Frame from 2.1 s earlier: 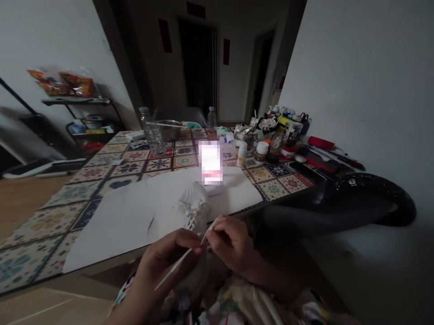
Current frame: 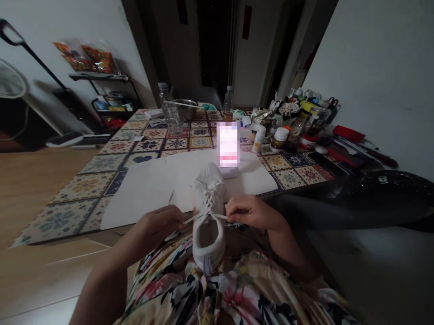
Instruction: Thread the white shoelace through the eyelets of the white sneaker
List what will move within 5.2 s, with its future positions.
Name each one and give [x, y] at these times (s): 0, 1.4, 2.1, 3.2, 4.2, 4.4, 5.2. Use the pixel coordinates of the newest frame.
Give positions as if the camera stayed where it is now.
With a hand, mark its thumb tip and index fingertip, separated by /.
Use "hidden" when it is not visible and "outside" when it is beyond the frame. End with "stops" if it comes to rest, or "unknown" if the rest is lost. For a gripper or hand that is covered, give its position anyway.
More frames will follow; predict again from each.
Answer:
white shoelace: [209, 213] [205, 216] [205, 214] [205, 216] [208, 227] [208, 225] [203, 218]
left hand: [183, 223]/[182, 229] [207, 217]/[206, 215] [203, 218]/[205, 215] [205, 215]/[201, 214] [207, 226]/[204, 222] [210, 230]/[205, 231] [155, 251]/[158, 255]
right hand: [225, 221]/[226, 224] [204, 222]/[205, 220] [208, 219]/[203, 214] [208, 229]/[204, 236] [235, 266]/[231, 265] [215, 223]/[209, 222] [257, 201]/[252, 203]

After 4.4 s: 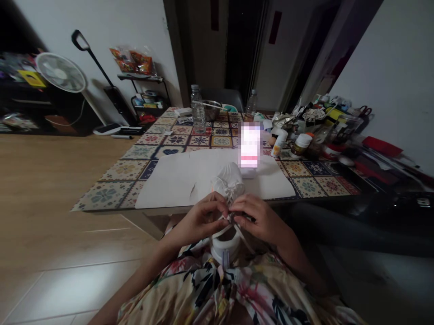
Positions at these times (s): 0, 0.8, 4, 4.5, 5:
white shoelace: [229, 218] [229, 208] [237, 200] [237, 201] [223, 201]
left hand: [230, 222]/[225, 223] [190, 230]/[190, 234] unknown
right hand: [235, 217]/[230, 215] [279, 201]/[274, 203] [238, 223]/[241, 220] [233, 198]/[238, 199] [224, 205]/[223, 204]

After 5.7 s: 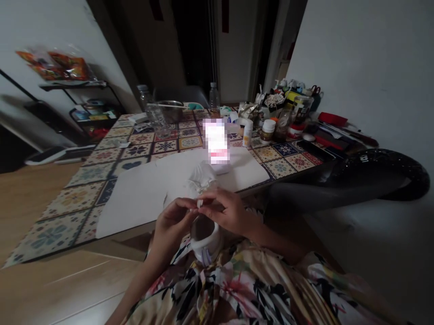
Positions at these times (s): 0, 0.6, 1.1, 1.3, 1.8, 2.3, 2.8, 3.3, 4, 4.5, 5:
white shoelace: [199, 204] [201, 209] [198, 205] [198, 202] [200, 214] [204, 218] [202, 215] [195, 206] [204, 216] [202, 222] [209, 220]
left hand: [200, 210]/[193, 212] [198, 209]/[199, 209] [196, 198]/[195, 193] [198, 194]/[195, 186] [195, 222]/[195, 214] [195, 219]/[198, 215] [201, 217]/[198, 222] [126, 222]/[152, 230] [206, 224]/[206, 219] [202, 224]/[202, 222] [204, 227]/[204, 231]
right hand: [197, 211]/[196, 201] [198, 215]/[198, 210] [199, 227]/[199, 230] [196, 236]/[201, 237] [199, 213]/[203, 213] [240, 275]/[232, 267] [208, 217]/[201, 220] [231, 205]/[231, 212] [206, 224]/[206, 229] [206, 230]/[196, 230] [215, 210]/[217, 219]

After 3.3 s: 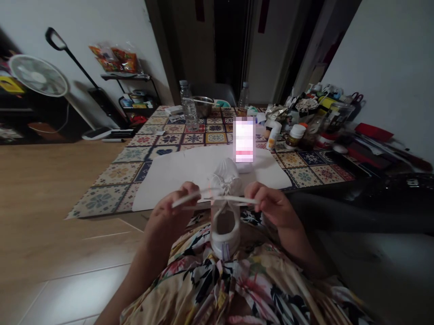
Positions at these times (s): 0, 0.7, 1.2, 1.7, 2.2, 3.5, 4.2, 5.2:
white shoelace: [224, 199] [231, 210] [229, 215] [235, 214] [227, 213] [225, 202] [226, 205] [229, 206]
left hand: [169, 201]/[183, 213] [232, 217]/[232, 213] [229, 217]/[229, 215] [229, 220]/[230, 224] [223, 213]/[223, 219] [209, 206]/[206, 213] [222, 207]/[220, 212] [228, 208]/[222, 210]
right hand: [261, 205]/[256, 212] [232, 218]/[231, 223] [232, 224]/[223, 221] [241, 206]/[241, 215] [230, 219]/[227, 216] [240, 204]/[239, 206] [234, 207]/[233, 210] [229, 202]/[230, 198]

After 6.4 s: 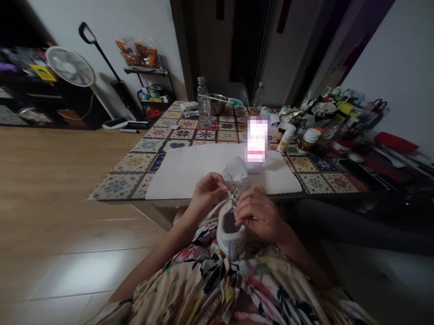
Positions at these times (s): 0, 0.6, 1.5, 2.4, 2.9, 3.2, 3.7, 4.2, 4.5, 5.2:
white shoelace: [232, 200] [235, 204] [232, 217] [233, 211] [243, 215] [235, 211] [236, 212] [235, 196] [235, 204] [235, 203]
left hand: [232, 188]/[223, 185] [233, 217]/[232, 206] [218, 225]/[214, 229] [238, 218]/[237, 214] [239, 221]/[235, 225] [235, 214]/[238, 212] [237, 214]/[234, 213] [206, 179]/[202, 186] [193, 182]/[190, 185] [211, 204]/[208, 209]
right hand: [233, 223]/[237, 224] [237, 218]/[239, 224] [240, 227]/[235, 219] [240, 217]/[233, 217] [256, 204]/[255, 210] [240, 215]/[233, 213] [239, 220]/[234, 220] [286, 191]/[278, 201] [288, 203]/[281, 210] [251, 206]/[252, 209]

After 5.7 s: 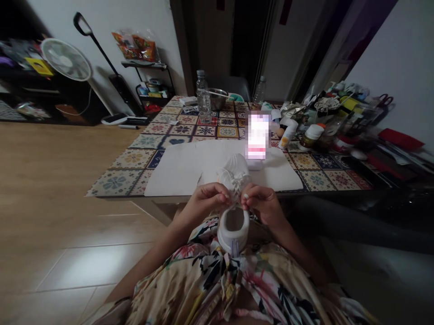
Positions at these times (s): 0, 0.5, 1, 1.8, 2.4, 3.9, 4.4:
left hand: [229, 197]/[226, 201] [235, 204]/[234, 194] [238, 204]/[232, 203] [236, 206]/[233, 204] [236, 202]/[228, 203] [230, 187]/[231, 184] [226, 204]/[229, 206]
right hand: [247, 203]/[245, 202] [238, 202]/[237, 203] [238, 202]/[235, 202] [236, 206]/[233, 208] [236, 202]/[232, 197] [238, 219]/[236, 221] [231, 210]/[226, 205]

